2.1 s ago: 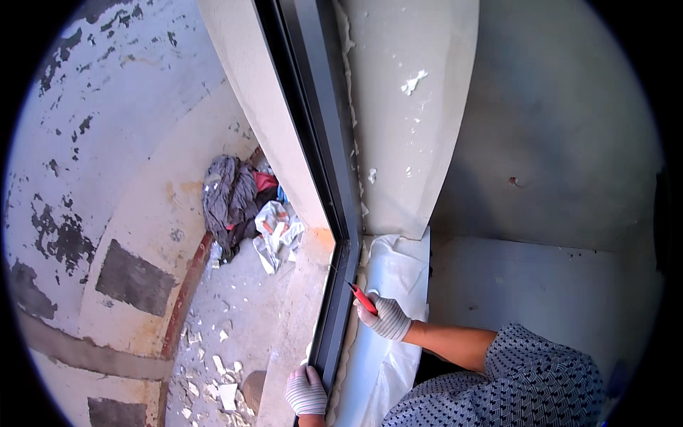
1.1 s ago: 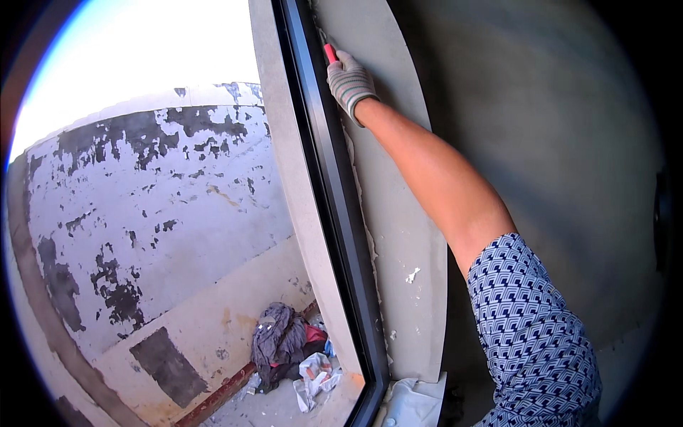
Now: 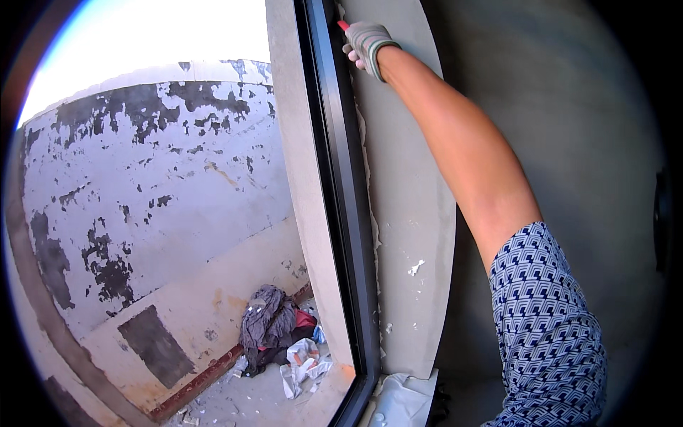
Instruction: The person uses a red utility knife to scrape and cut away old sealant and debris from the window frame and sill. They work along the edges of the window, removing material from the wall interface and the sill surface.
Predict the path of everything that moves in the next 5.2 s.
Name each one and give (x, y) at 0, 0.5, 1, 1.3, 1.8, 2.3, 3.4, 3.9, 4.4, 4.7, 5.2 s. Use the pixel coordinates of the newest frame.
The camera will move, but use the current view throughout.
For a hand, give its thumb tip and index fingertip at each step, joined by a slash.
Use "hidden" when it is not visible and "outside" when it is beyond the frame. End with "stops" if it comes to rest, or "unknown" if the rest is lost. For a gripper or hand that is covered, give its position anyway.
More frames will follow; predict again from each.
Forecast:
red utility knife: (344, 27) (358, 92) (378, 207) (384, 260) (390, 332) (394, 366) (390, 363) (396, 338) (409, 142) (386, 31) (350, 7)
right hand: (348, 31)/(343, 38) (366, 102)/(361, 94) (387, 222)/(381, 208) (390, 276)/(386, 260) (396, 343)/(394, 327) (399, 375)/(400, 361) (393, 362)/(383, 364) (403, 336)/(388, 342) (424, 161)/(419, 148) (395, 41)/(393, 30) (358, 12)/(356, 7)

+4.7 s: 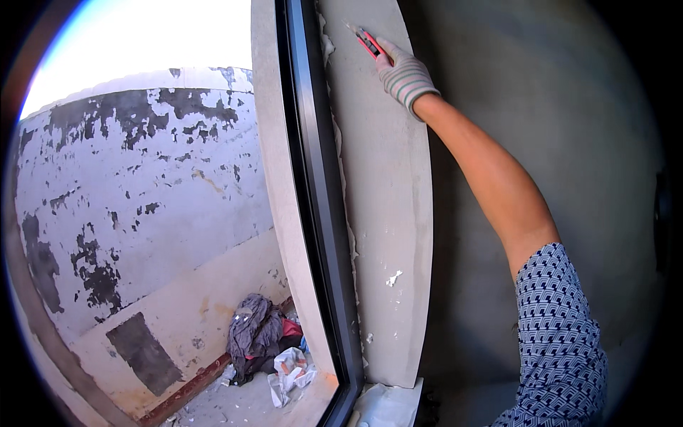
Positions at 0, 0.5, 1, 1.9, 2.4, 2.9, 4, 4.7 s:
red utility knife: (370, 44) (335, 15) (346, 26) (367, 230) (378, 343) (385, 385) (395, 419) (400, 417)
long white strip of foam sealant: (346, 203) (346, 203) (346, 203) (346, 203) (325, 298) outside stops
left hand: outside outside outside outside outside outside (322, 360)/(317, 336) (326, 327)/(327, 313)
right hand: (380, 56)/(380, 42) (343, 21)/(341, 14) (358, 26)/(346, 22) (394, 257)/(379, 228) (401, 360)/(384, 342) (401, 394)/(382, 380) outside/(406, 422) (408, 425)/(410, 419)

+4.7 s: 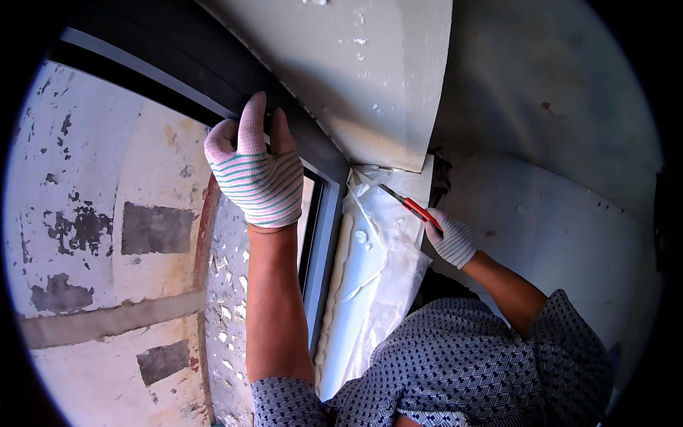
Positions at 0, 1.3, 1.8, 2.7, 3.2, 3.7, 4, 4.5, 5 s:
red utility knife: (416, 209) (404, 208) (403, 208) (414, 209) (413, 206) (303, 237) (280, 267) (277, 296) (277, 295)
left hand: (274, 117)/(261, 98) (313, 150)/(312, 146) (310, 157)/(305, 149) (310, 150)/(306, 150) (301, 156)/(296, 176) (311, 244)/(324, 229) (292, 265)/(298, 258) (284, 294)/(290, 293) (288, 291)/(293, 291)
right hand: (427, 224)/(428, 213) (417, 221)/(416, 210) (415, 220)/(415, 211) (426, 221)/(425, 213) (425, 221)/(424, 209) (346, 214)/(346, 210) (316, 138)/(325, 131) (298, 125)/(303, 115) (302, 117)/(318, 114)

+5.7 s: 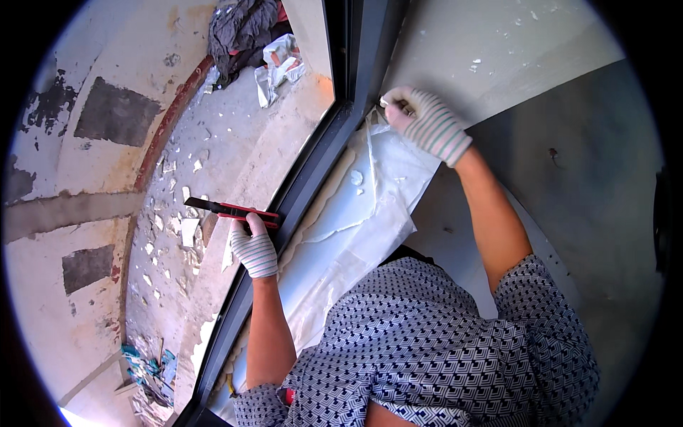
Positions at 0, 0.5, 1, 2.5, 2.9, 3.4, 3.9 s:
red utility knife: (237, 212) (235, 213) (236, 213) (239, 351) (241, 355) (237, 354) (224, 386)
long white strip of foam sealant: (375, 197) (417, 222) hidden hidden hidden hidden hidden
left hand: (250, 213)/(255, 213) (249, 214)/(254, 215) (247, 213)/(252, 213) (260, 354)/(250, 356) (260, 352)/(250, 353) (266, 370)/(259, 370) outside/(256, 425)
right hand: (387, 111)/(384, 108) (400, 174)/(397, 167) (382, 164)/(391, 158) (251, 345)/(231, 346) (252, 350)/(234, 351) (249, 347)/(230, 350) (232, 385)/(219, 385)

